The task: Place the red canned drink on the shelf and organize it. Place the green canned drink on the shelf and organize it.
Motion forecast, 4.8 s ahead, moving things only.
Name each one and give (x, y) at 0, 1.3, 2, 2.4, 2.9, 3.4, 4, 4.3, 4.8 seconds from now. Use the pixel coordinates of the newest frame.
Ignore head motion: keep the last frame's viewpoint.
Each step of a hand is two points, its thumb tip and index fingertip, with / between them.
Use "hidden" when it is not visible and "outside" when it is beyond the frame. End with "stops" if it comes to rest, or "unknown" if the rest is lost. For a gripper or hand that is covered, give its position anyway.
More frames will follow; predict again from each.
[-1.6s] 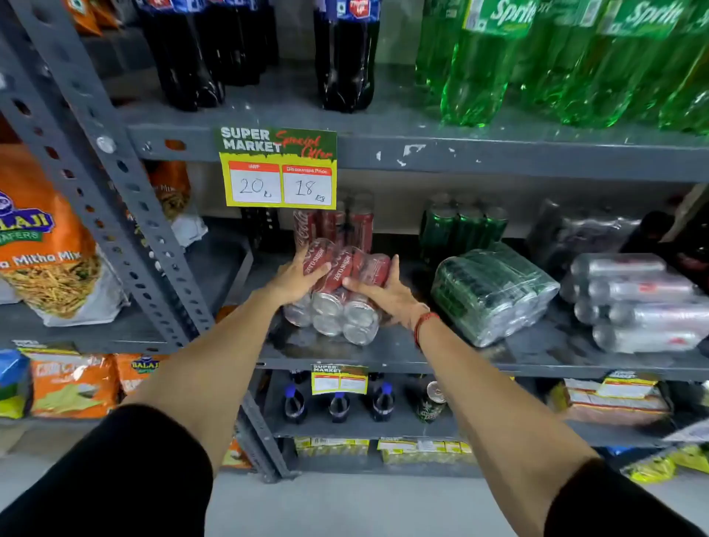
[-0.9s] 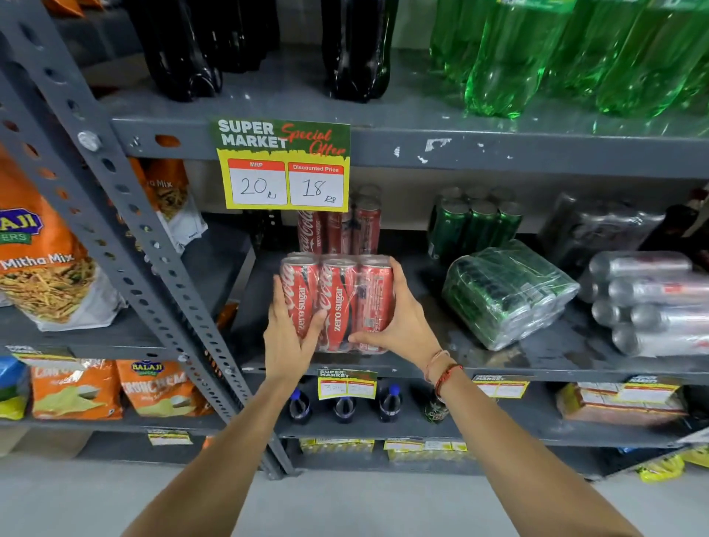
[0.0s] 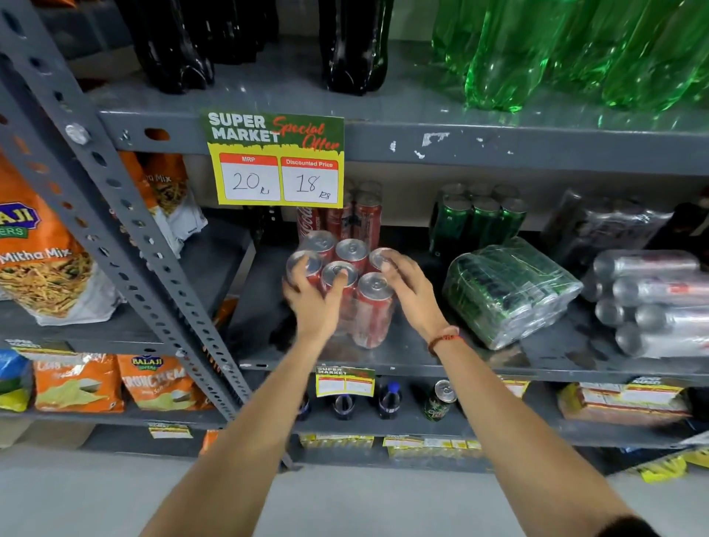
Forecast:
red Coca-Cola can six-pack: (343, 288) (329, 288) stops
green can six-pack: (511, 292) (511, 292) (512, 295) (517, 291) (536, 279) (533, 283) (531, 282) (537, 284) (519, 287)
left hand: (348, 271)/(311, 255) (304, 311)/(307, 249) (521, 322)/(453, 258) (539, 293)/(446, 257) (522, 317)/(473, 234) (539, 295)/(479, 257) (517, 257)/(497, 232) (514, 258)/(479, 240) (497, 311)/(475, 251)
right hand: (381, 267)/(378, 255) (335, 292)/(364, 257) (512, 259)/(537, 230) (523, 277)/(524, 245) (531, 301)/(586, 244) (567, 251)/(575, 224) (557, 300)/(540, 278) (574, 250)/(576, 235) (524, 275)/(544, 253)

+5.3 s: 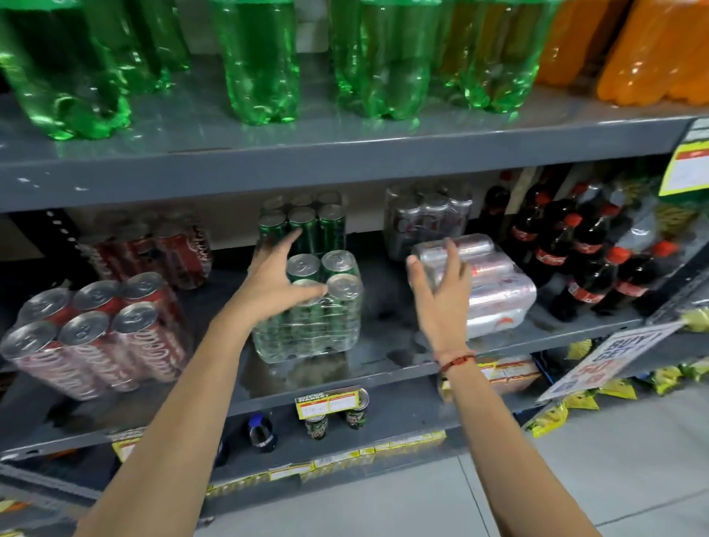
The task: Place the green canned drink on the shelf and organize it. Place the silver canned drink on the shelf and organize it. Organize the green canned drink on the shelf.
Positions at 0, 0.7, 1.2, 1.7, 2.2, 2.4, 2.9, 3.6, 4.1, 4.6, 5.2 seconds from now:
silver can six-pack: (479, 288) (466, 291) (466, 277) (459, 281) (460, 275) (460, 274) (455, 272) (446, 280) (458, 301) (460, 300) (489, 291)
left hand: (328, 289)/(300, 227) (486, 262)/(462, 237) (468, 266)/(422, 233) (439, 286)/(410, 251) (505, 302)/(463, 247) (443, 298)/(456, 243) (505, 305)/(452, 230) (453, 299)/(446, 231) (464, 329)/(461, 253) (467, 331)/(460, 254) (320, 332)/(301, 243)
right hand: (412, 259)/(446, 240) (489, 280)/(514, 285) (484, 281)/(507, 247) (464, 288)/(499, 263) (509, 252)/(499, 249) (476, 267)/(485, 258) (482, 256)/(495, 207) (479, 293)/(480, 229) (495, 321)/(496, 249) (495, 324)/(496, 250) (340, 338)/(328, 251)

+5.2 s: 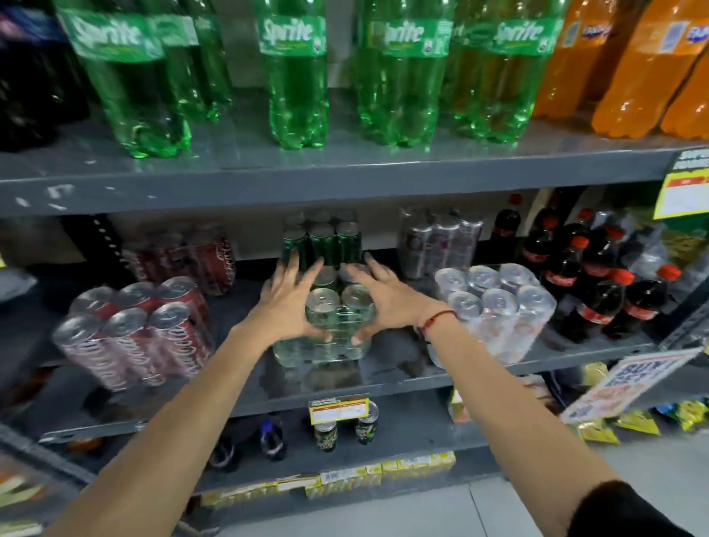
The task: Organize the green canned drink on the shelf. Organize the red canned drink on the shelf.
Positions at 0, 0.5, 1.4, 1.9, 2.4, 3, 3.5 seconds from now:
green can six-pack: (325, 318) (322, 319) (324, 337) (326, 338) (319, 336) stops
left hand: (334, 337)/(320, 254) (303, 346)/(309, 267) (304, 367)/(309, 284) (306, 369)/(311, 288) (271, 366)/(261, 279) (110, 365)/(110, 279) (112, 373)/(119, 289)
right hand: (352, 343)/(344, 262) (348, 344)/(328, 272) (355, 360)/(330, 285) (358, 360)/(332, 287) (308, 362)/(301, 274) (158, 362)/(149, 282) (157, 364)/(146, 286)

